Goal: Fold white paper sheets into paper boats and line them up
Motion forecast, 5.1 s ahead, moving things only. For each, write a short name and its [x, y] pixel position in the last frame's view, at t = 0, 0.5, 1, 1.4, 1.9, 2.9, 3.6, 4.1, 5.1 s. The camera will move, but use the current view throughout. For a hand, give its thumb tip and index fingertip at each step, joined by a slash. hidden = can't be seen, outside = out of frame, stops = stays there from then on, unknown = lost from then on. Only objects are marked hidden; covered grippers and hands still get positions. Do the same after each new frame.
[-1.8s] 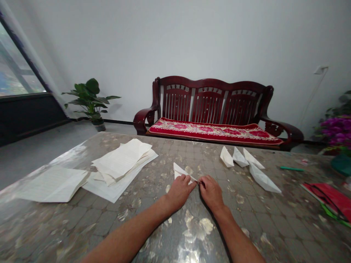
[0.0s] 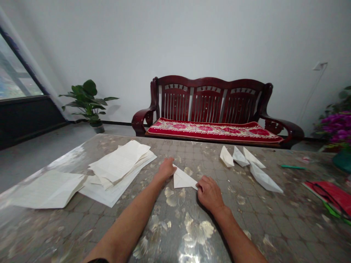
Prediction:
white folded paper sheet: [183, 179] [183, 177] [184, 176] [189, 169] [186, 175] stops
left hand: [174, 168]/[173, 161] [178, 162]/[175, 164] [180, 165]/[176, 165] [178, 166]/[175, 165] [170, 172]/[175, 174] [188, 190]/[192, 188] [184, 195]/[189, 184] [187, 204]/[191, 193] [184, 197]/[189, 193]
right hand: [202, 187]/[197, 189] [200, 185]/[198, 189] [199, 185]/[196, 181] [205, 179]/[202, 181] [194, 189]/[192, 192] [191, 190]/[190, 192] [191, 188]/[191, 189] [193, 185]/[192, 179] [196, 182]/[192, 178]

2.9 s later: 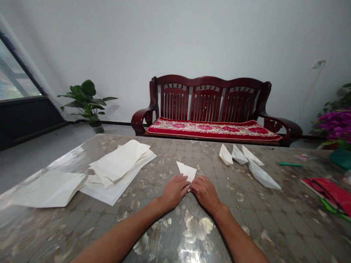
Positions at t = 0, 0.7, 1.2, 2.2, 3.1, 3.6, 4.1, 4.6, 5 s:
left hand: [188, 188]/[191, 186] [184, 193]/[189, 182] [187, 201]/[191, 191] [183, 195]/[189, 191] [184, 167]/[186, 161] [191, 168]/[188, 159] stops
right hand: [190, 188]/[189, 190] [191, 186]/[190, 187] [193, 183]/[191, 178] [196, 180]/[192, 177] [195, 170]/[190, 168] [188, 176]/[190, 162] [190, 173]/[193, 159] stops

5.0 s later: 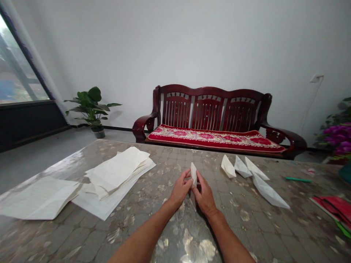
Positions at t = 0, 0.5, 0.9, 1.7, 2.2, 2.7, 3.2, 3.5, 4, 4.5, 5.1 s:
white folded paper sheet: [194, 180] [195, 181] [196, 181] [196, 180] [196, 180] [197, 180] [196, 180] [197, 181] [195, 182] [190, 172] [192, 173]
left hand: [192, 180]/[192, 170] [192, 180]/[190, 170] [190, 180]/[191, 170] [193, 180]/[195, 172] [194, 181]/[198, 172] [193, 181]/[199, 174] [192, 186]/[195, 174] [190, 183]/[193, 173] [193, 183]/[196, 185] [188, 178]/[189, 181] [189, 182]/[191, 185]

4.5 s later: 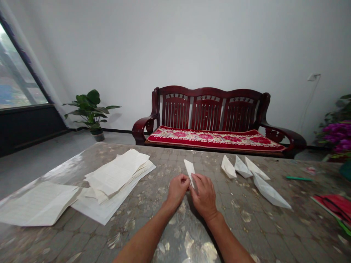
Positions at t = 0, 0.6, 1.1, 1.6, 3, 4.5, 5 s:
white folded paper sheet: [191, 174] [192, 175] [190, 174] [192, 178] [193, 188] [192, 187] [198, 179]
left hand: [188, 180]/[190, 183] [190, 184]/[191, 187] [193, 180]/[186, 172] [186, 177]/[190, 171] [184, 183]/[191, 179] [183, 184]/[188, 180] [191, 181]/[186, 166]
right hand: [193, 185]/[192, 175] [198, 183]/[197, 173] [195, 182]/[193, 175] [200, 182]/[195, 172] [203, 185]/[198, 176] [203, 189]/[198, 185] [203, 185]/[199, 180]

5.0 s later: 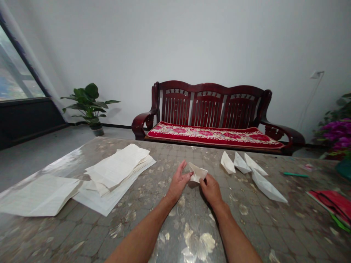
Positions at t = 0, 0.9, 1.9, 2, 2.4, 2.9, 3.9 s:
white folded paper sheet: [197, 174] [198, 172] [195, 172] [195, 172] [196, 172] [195, 173] [193, 181]
left hand: [191, 175]/[185, 161] [193, 177]/[192, 172] [190, 172]/[189, 172] [189, 173]/[189, 172] [191, 176]/[192, 176] [189, 177]/[192, 176] [187, 182]/[191, 182]
right hand: [202, 179]/[199, 175] [200, 178]/[199, 176] [199, 181]/[196, 179] [199, 181]/[196, 178] [198, 181]/[196, 178] [200, 180]/[197, 175] [203, 184]/[194, 181]

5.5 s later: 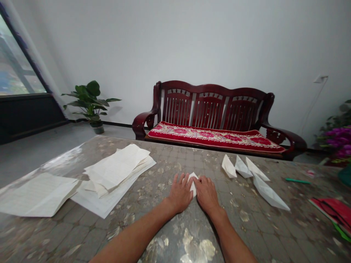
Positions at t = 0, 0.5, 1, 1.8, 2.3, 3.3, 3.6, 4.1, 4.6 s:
white folded paper sheet: [193, 185] [192, 185] [193, 185] [194, 182] [190, 177] [191, 177] [191, 177] [193, 182] [192, 182]
left hand: [193, 191]/[193, 179] [192, 191]/[191, 178] [192, 191]/[191, 178] [190, 187]/[188, 175] [185, 185]/[186, 176] [189, 180]/[189, 170] [187, 177]/[186, 167] [188, 179]/[193, 172] [191, 188]/[191, 178]
right hand: [197, 185]/[193, 180] [197, 181]/[193, 175] [198, 183]/[195, 175] [206, 176]/[202, 173] [196, 185]/[194, 175] [195, 184]/[194, 173] [198, 191]/[196, 178] [203, 183]/[196, 178] [198, 182]/[195, 181]

